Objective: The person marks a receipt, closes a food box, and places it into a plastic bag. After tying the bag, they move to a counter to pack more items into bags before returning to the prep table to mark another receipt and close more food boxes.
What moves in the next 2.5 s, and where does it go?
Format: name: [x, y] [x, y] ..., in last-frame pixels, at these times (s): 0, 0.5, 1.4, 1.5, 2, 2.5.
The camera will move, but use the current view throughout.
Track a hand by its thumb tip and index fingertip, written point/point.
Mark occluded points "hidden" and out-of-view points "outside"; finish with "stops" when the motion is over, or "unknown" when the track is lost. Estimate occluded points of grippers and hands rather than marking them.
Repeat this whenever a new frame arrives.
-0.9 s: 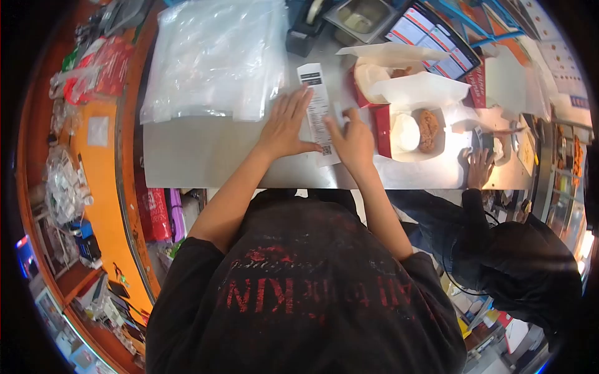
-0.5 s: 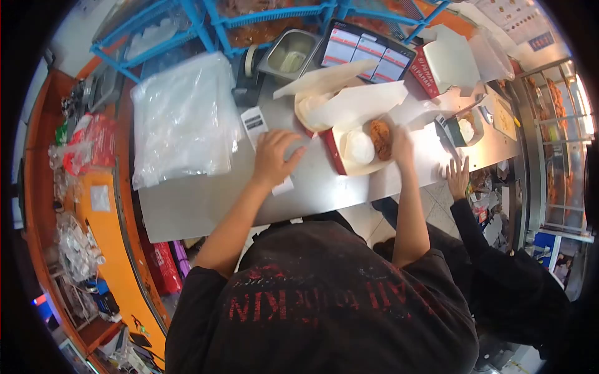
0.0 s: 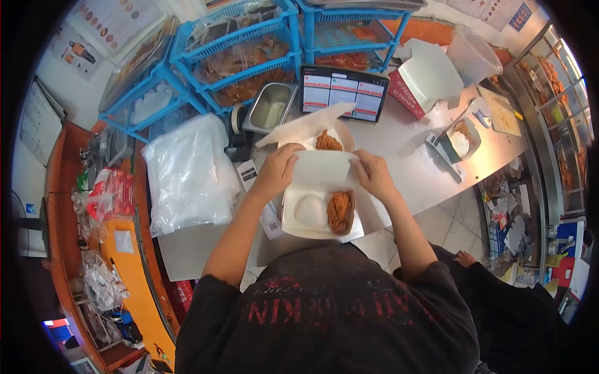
left hand: [295, 155]/[301, 151] [294, 182]/[293, 175] [285, 181]/[298, 173] [279, 195]/[298, 187] [266, 179]/[270, 161] [299, 210]/[282, 198]
right hand: [354, 165]/[352, 153] [352, 180]/[356, 176] [363, 197]/[353, 180] [361, 211]/[351, 188] [350, 214]/[344, 186] [346, 222]/[371, 202]

